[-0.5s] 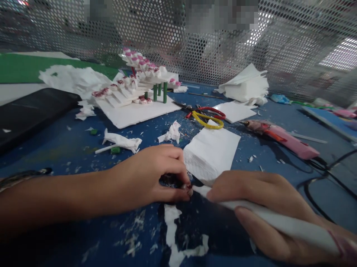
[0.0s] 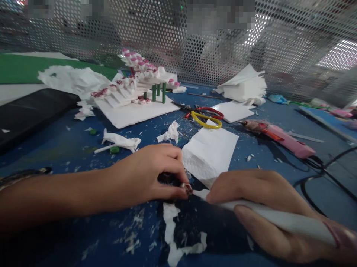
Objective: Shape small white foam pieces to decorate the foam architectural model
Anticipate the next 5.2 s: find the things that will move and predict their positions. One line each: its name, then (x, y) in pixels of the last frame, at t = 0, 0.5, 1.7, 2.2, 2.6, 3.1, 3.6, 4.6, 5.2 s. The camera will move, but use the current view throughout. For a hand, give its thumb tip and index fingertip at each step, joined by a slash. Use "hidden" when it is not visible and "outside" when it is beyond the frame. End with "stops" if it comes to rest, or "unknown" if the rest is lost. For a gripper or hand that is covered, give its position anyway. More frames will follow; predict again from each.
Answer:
white marker pen: (276, 218) (276, 214) (274, 219) (271, 213) (267, 218) (267, 220) (274, 222) (269, 225) (277, 233)
right hand: (236, 208)/(214, 211) (234, 206)/(212, 207) (227, 206)/(206, 206) (226, 203)/(203, 201) (223, 204)/(200, 202) (224, 208)/(201, 206) (229, 209)/(206, 204) (226, 209)/(203, 207) (226, 213)/(203, 214)

